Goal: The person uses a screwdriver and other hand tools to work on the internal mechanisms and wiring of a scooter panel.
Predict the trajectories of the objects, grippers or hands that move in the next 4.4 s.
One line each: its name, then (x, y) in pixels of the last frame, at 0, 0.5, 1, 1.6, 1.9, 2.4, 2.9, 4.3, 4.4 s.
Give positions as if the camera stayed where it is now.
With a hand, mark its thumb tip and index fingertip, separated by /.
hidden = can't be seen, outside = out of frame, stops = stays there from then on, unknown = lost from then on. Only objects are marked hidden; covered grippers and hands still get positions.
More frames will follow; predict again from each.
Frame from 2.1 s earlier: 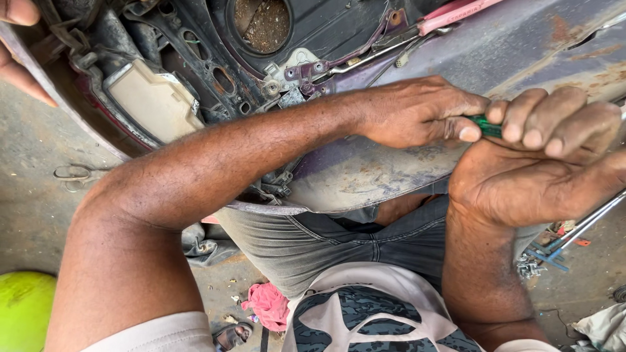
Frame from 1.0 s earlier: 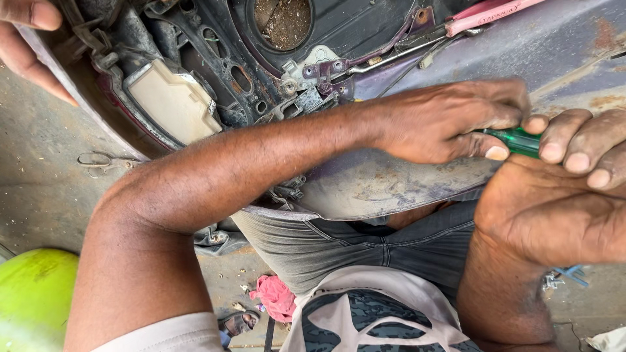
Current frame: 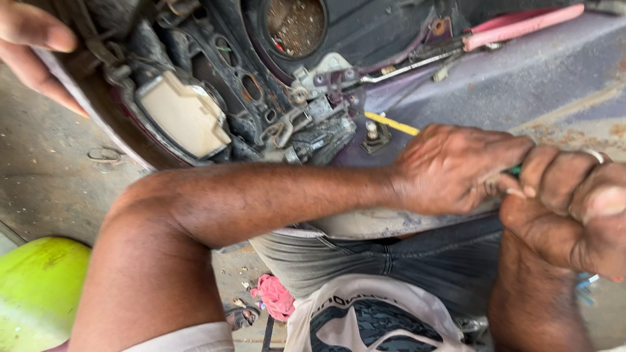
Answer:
green-handled screwdriver with yellow shaft: (511, 170) (508, 155) (509, 159) (486, 168) (491, 164) (544, 169) (523, 159) (521, 149) (515, 152)
left hand: (512, 183)/(526, 157) (507, 169)/(512, 162) (515, 188)/(534, 166) (494, 183)/(506, 158) (502, 192)/(522, 148) (532, 167)/(544, 167) (518, 186)/(540, 153) (527, 178)/(546, 135) (520, 171)/(538, 126)
right hand: (581, 199)/(583, 217) (622, 212)/(596, 217) outside/(576, 214) (595, 179)/(572, 209) (584, 193)/(568, 213) (568, 202)/(557, 214) (559, 214)/(560, 213) (568, 206)/(568, 197) (575, 198)/(575, 190)

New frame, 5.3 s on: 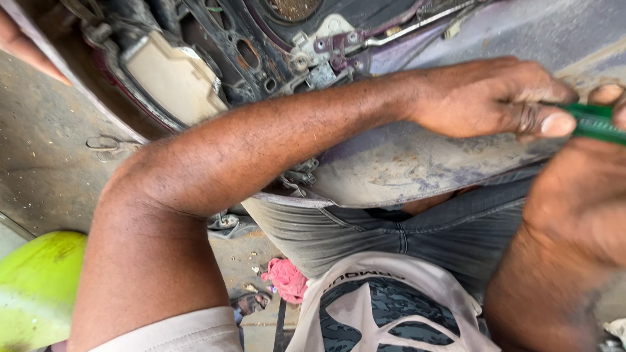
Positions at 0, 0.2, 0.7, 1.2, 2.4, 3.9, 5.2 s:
green-handled screwdriver with yellow shaft: (567, 113) (559, 117) (557, 106) (563, 108) (534, 143) (528, 148) (560, 22)
left hand: (560, 136)/(548, 140) (556, 146)/(583, 120) (559, 138)/(584, 83) (558, 134)/(557, 108) (551, 171)/(573, 128) (531, 162)/(547, 114) unknown
right hand: (590, 178)/(594, 182) (587, 170)/(591, 177) (583, 138)/(594, 149) (603, 148)/(619, 170) outside/(609, 184) (596, 142)/(579, 133) (577, 69)/(618, 32)

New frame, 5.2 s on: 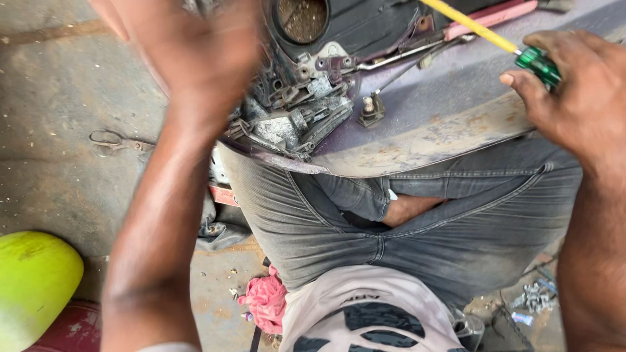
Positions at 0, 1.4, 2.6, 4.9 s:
green-handled screwdriver with yellow shaft: (494, 39) outside outside hidden
purple scooter body panel: (411, 83) (388, 51) (411, 49) (401, 46)
right hand: (508, 72)/(530, 48) outside outside unknown

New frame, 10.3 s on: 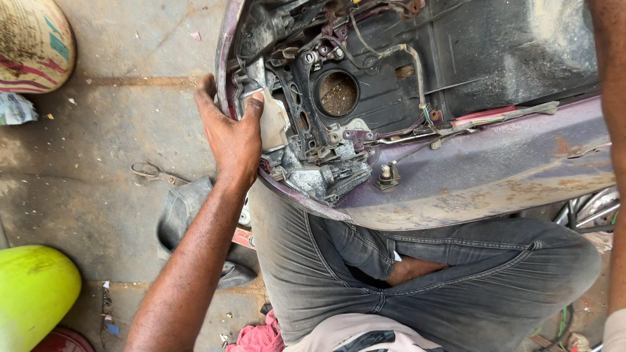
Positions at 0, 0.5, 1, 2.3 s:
purple scooter body panel: (430, 108) (439, 111) (442, 105) (444, 113)
left hand: (257, 97)/(211, 75) (273, 52)/(213, 26) outside outside

